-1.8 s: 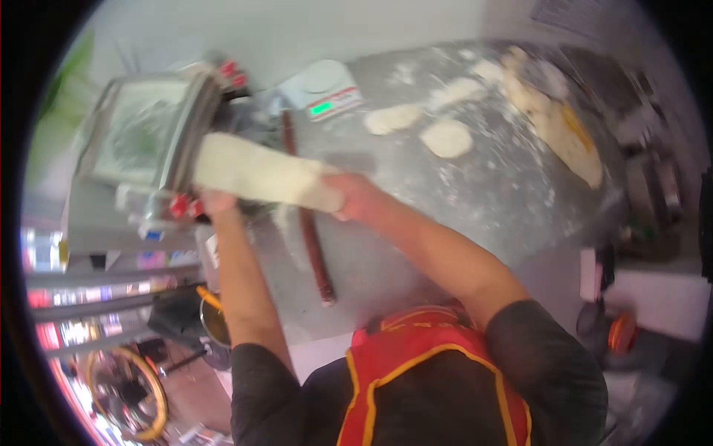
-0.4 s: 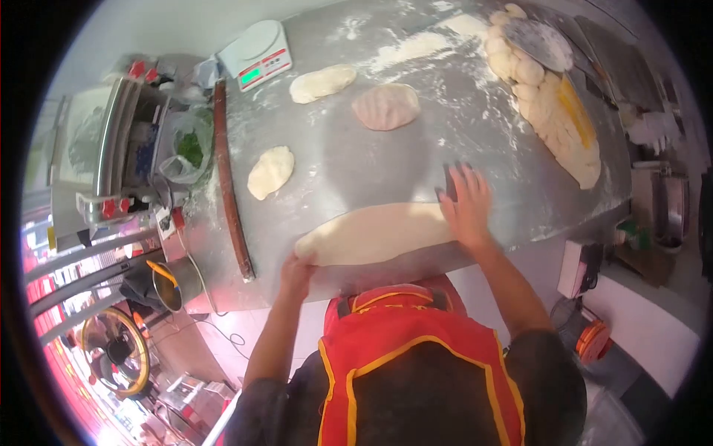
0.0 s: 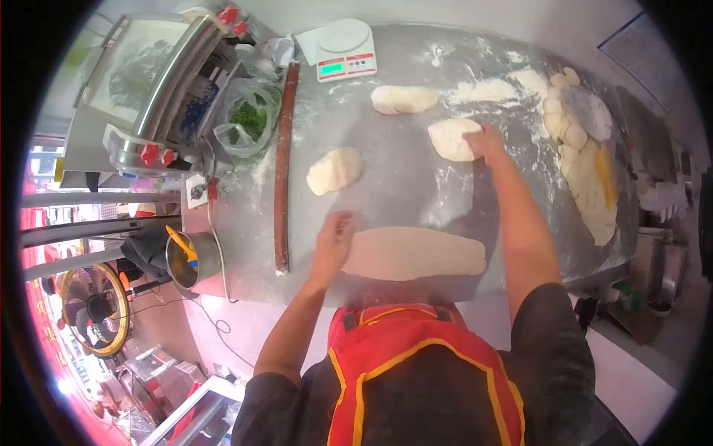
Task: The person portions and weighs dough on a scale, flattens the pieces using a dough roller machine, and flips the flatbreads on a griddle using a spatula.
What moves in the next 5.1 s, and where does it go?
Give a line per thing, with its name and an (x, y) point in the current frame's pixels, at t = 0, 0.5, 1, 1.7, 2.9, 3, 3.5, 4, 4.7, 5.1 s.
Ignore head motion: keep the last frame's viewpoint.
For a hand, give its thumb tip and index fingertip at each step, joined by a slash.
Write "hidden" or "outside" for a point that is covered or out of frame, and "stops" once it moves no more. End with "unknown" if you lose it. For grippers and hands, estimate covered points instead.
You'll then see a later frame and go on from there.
broad rounded dough piece: (456, 139) (355, 142) (131, 79) (144, 81) (171, 67) (177, 63) (204, 95) (221, 93) (227, 102) (248, 99)
left hand: (354, 224)/(350, 215) (339, 154)/(348, 130) (129, 85)/(120, 76) (137, 93)/(140, 86) (148, 90)/(148, 87) (149, 90)/(150, 87) (146, 91)/(147, 90) (147, 93)/(149, 91) (141, 84)/(142, 82) (239, 182)/(239, 186)
right hand: (463, 134)/(474, 127) (370, 131)/(381, 116) (192, 107)/(207, 82) (218, 75)/(205, 86) (203, 80)/(202, 81) (216, 83)/(216, 84) (222, 93)/(224, 90) (259, 94)/(260, 91) (281, 107)/(281, 102) (280, 103)/(278, 98)

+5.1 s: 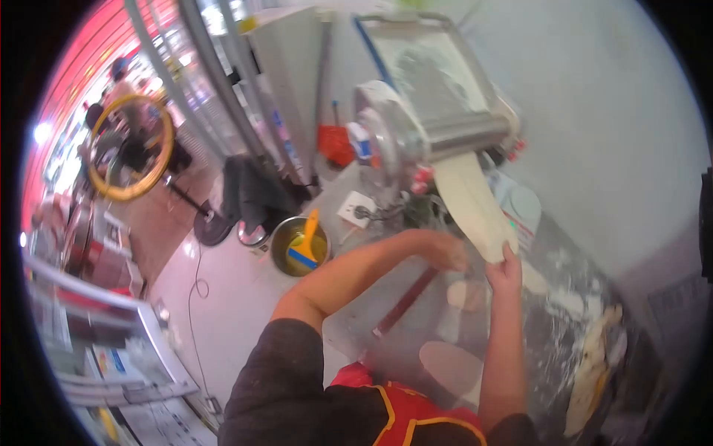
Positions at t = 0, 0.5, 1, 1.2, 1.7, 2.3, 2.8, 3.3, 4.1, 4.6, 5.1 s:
broad rounded dough piece: (472, 203) (469, 231) (495, 335) (486, 340) (469, 337) stops
oval dough piece: (466, 295) (466, 295) (466, 295) (466, 295) (465, 292) (463, 91) (452, 99) (455, 105) (455, 113) (454, 160) (458, 168)
left hand: (463, 268)/(450, 266) (442, 170)/(468, 176) (480, 317)/(483, 309) (476, 326)/(477, 316) (452, 293)/(447, 292) (460, 70)/(453, 52) (445, 114)/(456, 105) (449, 113)/(450, 96) stops
right hand: (508, 240)/(501, 230) (509, 270)/(504, 261) (540, 353)/(537, 348) (526, 359)/(524, 354) (476, 292)/(484, 284) (507, 144)/(514, 138) (478, 175)/(481, 169) (479, 149)/(458, 147) (470, 153)/(460, 146) (462, 163)/(457, 158) (466, 183)/(463, 177)

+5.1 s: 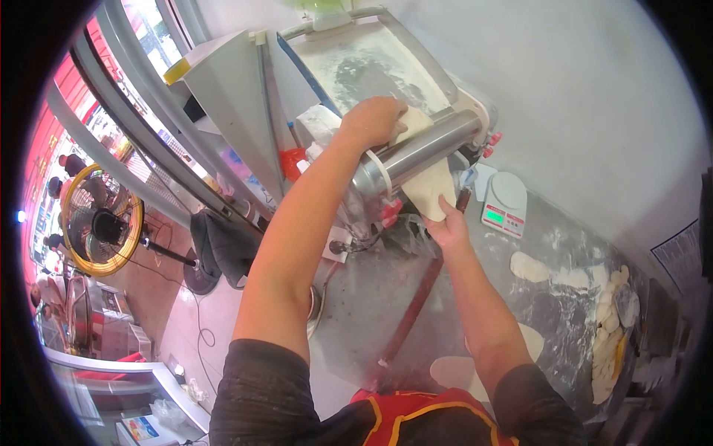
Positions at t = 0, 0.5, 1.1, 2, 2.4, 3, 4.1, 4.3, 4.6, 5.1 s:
oval dough piece: (429, 183) (433, 194) (446, 214) (484, 235) (488, 240) (540, 291) (526, 295) stops
oblong dough piece: (530, 268) (530, 268) (530, 268) (530, 268) (530, 268) (530, 268) (529, 281) (522, 277) (477, 132) (401, 104)
left hand: (403, 128)/(401, 110) (403, 127)/(403, 113) (413, 118)/(409, 114) (417, 185)/(436, 174) (417, 177)/(436, 169) (468, 250)/(492, 244) (515, 287)/(516, 290) (505, 272)/(511, 270) (468, 115)/(460, 108) (388, 116)/(393, 101)
right hand: (441, 195)/(436, 186) (449, 214)/(445, 204) (469, 238)/(464, 225) (504, 258)/(497, 243) (500, 267)/(494, 253) (549, 299)/(544, 289) (533, 284)/(542, 280) (534, 280)/(542, 274) (530, 184)/(525, 164) (524, 275)/(529, 263)

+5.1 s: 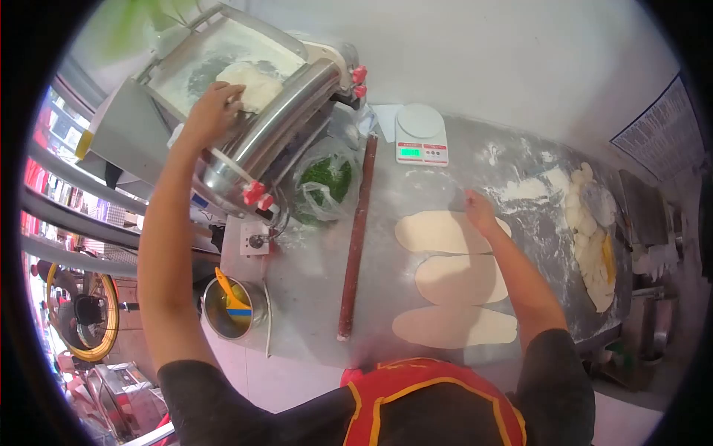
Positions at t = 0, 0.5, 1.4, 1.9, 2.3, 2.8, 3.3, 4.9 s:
oblong dough piece: (251, 86) (256, 85) (260, 90) (271, 96) (303, 145) (314, 147) (323, 155) (361, 171)
left hand: (236, 104)/(239, 87) (244, 97)/(245, 85) (245, 97)/(250, 86) (245, 100)/(249, 85) (248, 109)/(248, 91) (255, 113)/(256, 99) (254, 112)/(259, 101) (322, 154)/(325, 140)
right hand: (463, 203)/(465, 188) (437, 171)/(439, 155) (319, 119)/(301, 123) (317, 120)/(303, 121) (318, 142)/(314, 140) (338, 149)/(332, 146) (353, 158)/(348, 154) (422, 187)/(413, 176)

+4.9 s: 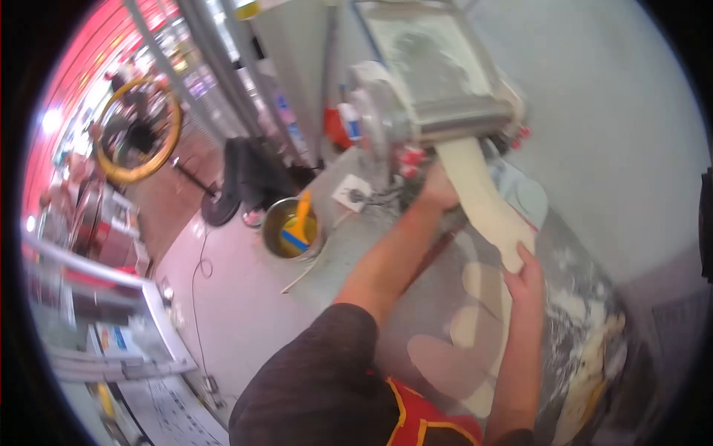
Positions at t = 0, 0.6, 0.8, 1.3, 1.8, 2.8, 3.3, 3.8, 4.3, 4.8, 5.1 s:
oblong dough piece: (486, 203) (488, 238) (512, 257) (516, 264) (518, 258) stops
left hand: (471, 170)/(478, 162) (472, 180)/(490, 183) (490, 214)/(503, 215) (482, 228)/(478, 222) (493, 289)/(497, 265) unknown
right hand: (519, 245)/(515, 233) (514, 276)/(512, 265) (543, 286)/(542, 279) (551, 286)/(560, 279) (512, 297)/(527, 278) (406, 367)/(413, 344) (245, 347)/(234, 328) (162, 305)/(155, 292) (139, 245)/(135, 236) (221, 274)/(227, 268) (298, 287)/(311, 284)

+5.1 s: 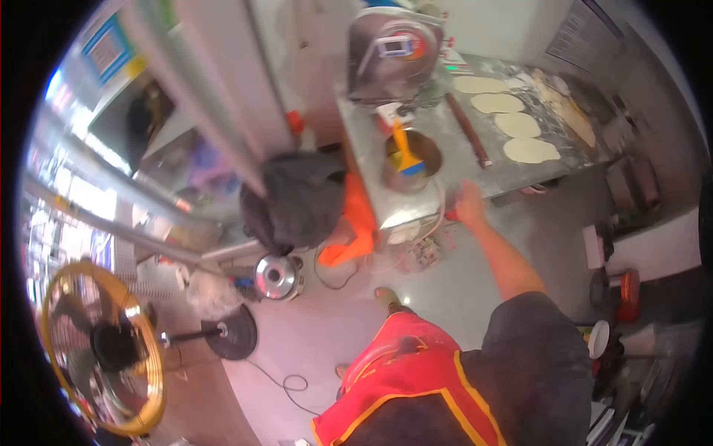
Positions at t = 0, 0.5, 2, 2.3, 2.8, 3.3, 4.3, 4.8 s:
right hand: (457, 196)/(460, 183) (467, 169)/(465, 155) (327, 203)/(333, 196) (295, 317)/(295, 308) (218, 383)/(220, 380) (207, 392)/(209, 390) (116, 415)/(117, 414) outside

